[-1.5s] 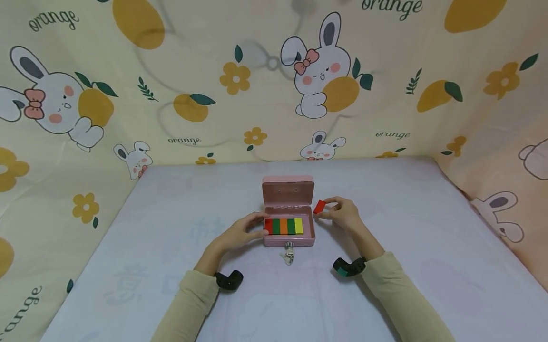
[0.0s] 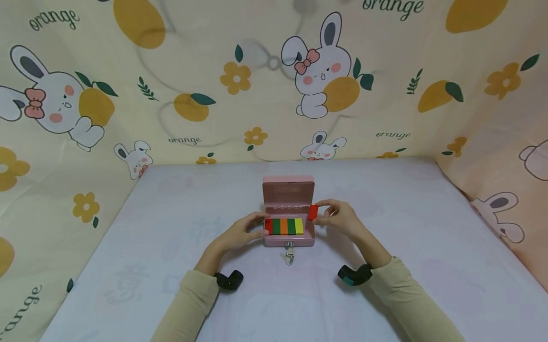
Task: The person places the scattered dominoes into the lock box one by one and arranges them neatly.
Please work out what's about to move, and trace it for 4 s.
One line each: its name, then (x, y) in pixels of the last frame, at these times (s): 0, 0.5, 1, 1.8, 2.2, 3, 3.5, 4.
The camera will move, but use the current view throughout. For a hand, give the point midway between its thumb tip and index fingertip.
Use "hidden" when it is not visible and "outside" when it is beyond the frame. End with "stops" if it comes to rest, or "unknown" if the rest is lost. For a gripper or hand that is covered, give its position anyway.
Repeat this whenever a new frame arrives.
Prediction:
red domino: (313, 212) (311, 215) (308, 218) (306, 220) (306, 221) (306, 223) stops
right hand: (319, 213) (316, 216) (313, 218) (313, 220) (312, 223) stops

